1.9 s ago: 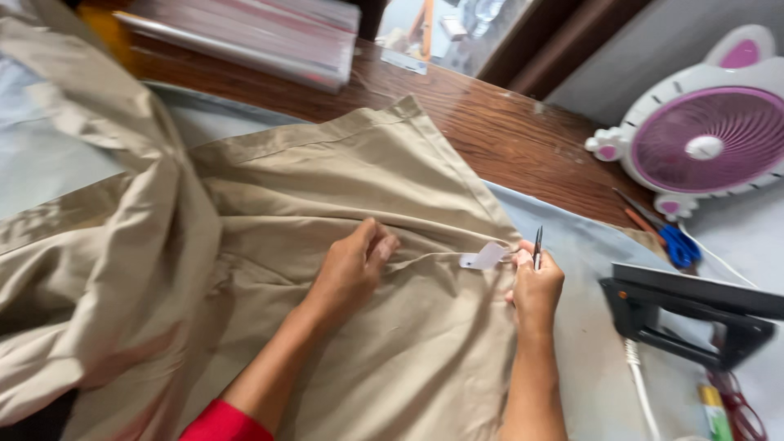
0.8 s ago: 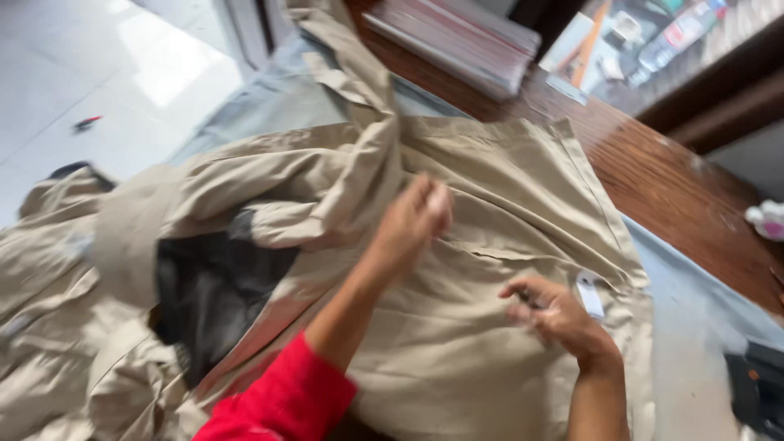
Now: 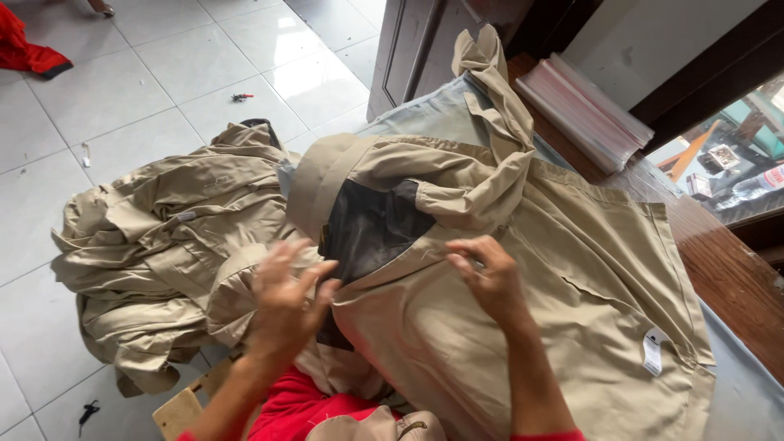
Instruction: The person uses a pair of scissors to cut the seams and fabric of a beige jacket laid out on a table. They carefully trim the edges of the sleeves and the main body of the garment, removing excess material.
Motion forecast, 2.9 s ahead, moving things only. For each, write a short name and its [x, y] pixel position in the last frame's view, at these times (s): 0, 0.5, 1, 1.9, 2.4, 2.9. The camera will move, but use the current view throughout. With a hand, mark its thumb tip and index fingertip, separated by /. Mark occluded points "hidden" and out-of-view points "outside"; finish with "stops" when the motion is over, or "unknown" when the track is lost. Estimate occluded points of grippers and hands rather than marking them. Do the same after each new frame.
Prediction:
small black thread scissors: [511, 280] [463, 249] [454, 289] [450, 266] [445, 265] [490, 297]
left hand: [336, 293]/[334, 272] [428, 278]/[435, 268] [437, 271]/[439, 253] [426, 244]/[426, 247] [426, 245]/[425, 248] [420, 251]/[422, 259]
right hand: [452, 265]/[451, 255] [452, 252]/[449, 255] [458, 302]/[446, 307] [441, 280]/[447, 281] [441, 277]/[445, 277] [483, 305]/[479, 307]

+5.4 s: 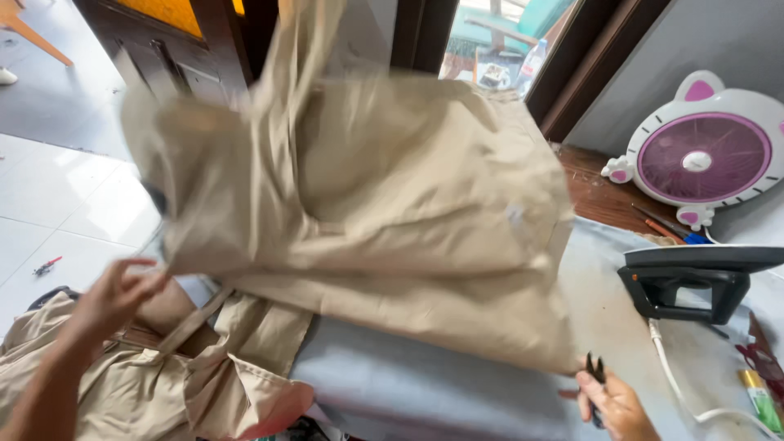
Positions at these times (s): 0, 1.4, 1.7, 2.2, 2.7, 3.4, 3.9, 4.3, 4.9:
beige jacket: [361, 202] [344, 236] [346, 224] [348, 231] [346, 231] [349, 222] [349, 252] [353, 248] [356, 249]
small black thread scissors: [595, 386] [518, 314] [506, 314] [533, 194] [524, 234] [483, 395] [452, 421] [447, 411] [450, 409]
left hand: [163, 277]/[155, 273] [257, 275]/[267, 267] [400, 268]/[398, 258] [411, 287]/[405, 261] [407, 283]/[403, 266] [417, 365]/[410, 382] [406, 396]/[410, 416] [407, 396]/[417, 402] [407, 396]/[418, 388]
right hand: [590, 379]/[580, 393] [506, 321]/[517, 302] [502, 324]/[506, 305] [514, 200]/[518, 202] [495, 239]/[492, 235] [465, 396]/[455, 387] [431, 425]/[431, 429] [427, 408]/[428, 406] [425, 408]/[434, 405]

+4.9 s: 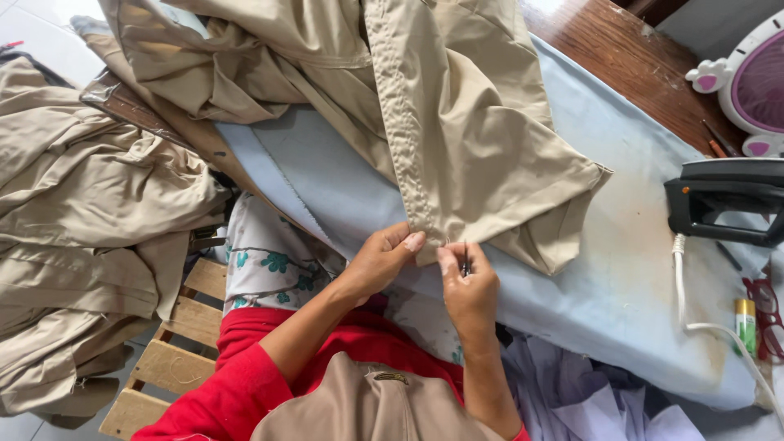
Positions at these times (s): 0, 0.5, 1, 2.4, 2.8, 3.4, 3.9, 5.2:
beige jacket: [392, 80] [396, 75] [397, 75] [395, 87] [393, 75] [393, 75] [411, 48] [394, 59]
small black thread scissors: [466, 263] [496, 254] [485, 315] [391, 245] [434, 228] [482, 212] [501, 228] [518, 127]
left hand: [425, 241]/[436, 238] [434, 246]/[443, 244] [441, 251]/[447, 229] [377, 253]/[380, 262] [350, 240]/[360, 256] [420, 236]/[413, 234] [458, 151]/[449, 153] outside
right hand: [440, 258]/[448, 258] [468, 257]/[464, 261] [457, 322]/[447, 315] [413, 260]/[393, 237] [432, 241]/[425, 216] [469, 226]/[464, 193] [481, 251]/[480, 202] [512, 139]/[522, 124]

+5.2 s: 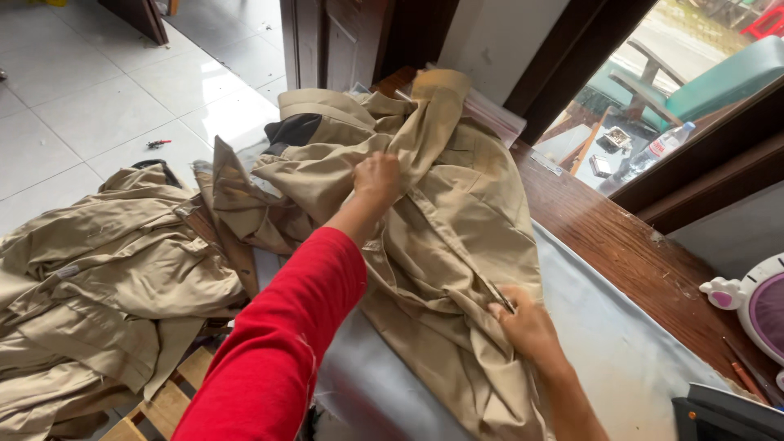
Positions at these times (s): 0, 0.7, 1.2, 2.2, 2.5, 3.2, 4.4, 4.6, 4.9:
beige jacket: [410, 220] [423, 240] [444, 218] [430, 227] [436, 232] [430, 231] stops
small black thread scissors: [505, 301] [607, 316] [464, 328] [406, 375] [511, 387] [343, 332] [334, 357] [331, 353] [331, 363]
left hand: [399, 174]/[398, 162] [346, 205]/[351, 204] [423, 173]/[441, 151] [338, 338]/[337, 319] [338, 374]/[354, 352] [327, 342]/[323, 342] [313, 348]/[307, 359] stops
right hand: [496, 311]/[510, 299] [576, 321]/[574, 311] [474, 344]/[464, 309] [387, 375]/[426, 332] [494, 385]/[514, 363] [331, 342]/[337, 321] [346, 376]/[339, 349] [344, 368]/[332, 346] [343, 385]/[334, 357]

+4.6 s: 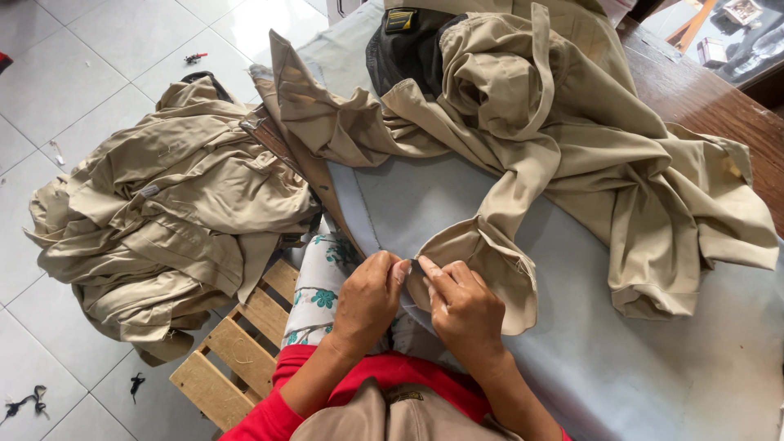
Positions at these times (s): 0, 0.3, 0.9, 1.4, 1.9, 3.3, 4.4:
beige jacket: [529, 137] [531, 139] [530, 138] [530, 138] [526, 140] [548, 140] [540, 138]
small black thread scissors: [423, 272] [422, 281] [443, 275] [447, 269] [438, 275] [582, 344] [511, 314]
left hand: [404, 269]/[397, 280] [401, 269]/[395, 281] [373, 262]/[377, 275] [380, 269]/[369, 261] [420, 281]/[430, 274] [342, 228]/[316, 198] [470, 291]/[473, 299]
right hand: [436, 286]/[423, 265] [436, 302]/[426, 275] [448, 294]/[444, 268] [448, 283]/[446, 258] [445, 293]/[443, 267] [546, 326]/[564, 309] [497, 297]/[499, 296]

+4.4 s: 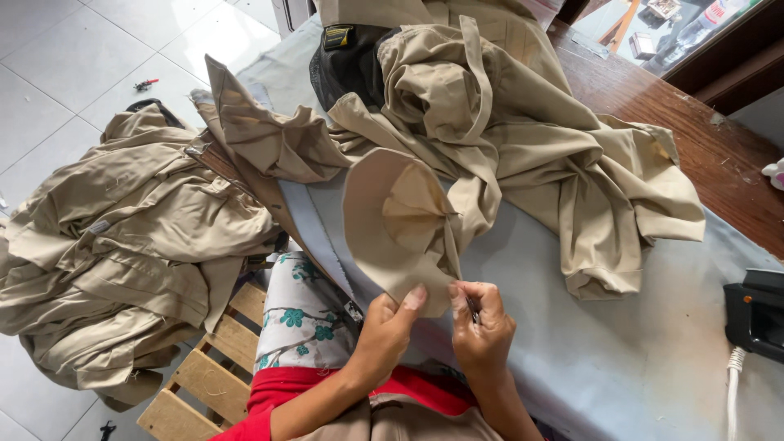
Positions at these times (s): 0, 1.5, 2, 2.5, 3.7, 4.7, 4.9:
beige jacket: [478, 141] [475, 148] [475, 147] [476, 149] [460, 153] stops
small black thread scissors: [473, 311] [473, 327] [472, 324] [480, 321] [477, 367] [468, 323] [484, 344]
left hand: [429, 294]/[433, 302] [434, 315]/[429, 329] [433, 316]/[432, 326] [437, 320]/[428, 337] [415, 311]/[426, 301] [421, 314]/[432, 313] [419, 313]/[427, 307]
right hand: [457, 297]/[460, 296] [462, 337]/[468, 327] [460, 334]/[467, 324] [459, 331]/[470, 307] [467, 370]/[454, 362] [448, 330]/[452, 341] [453, 342]/[458, 340]

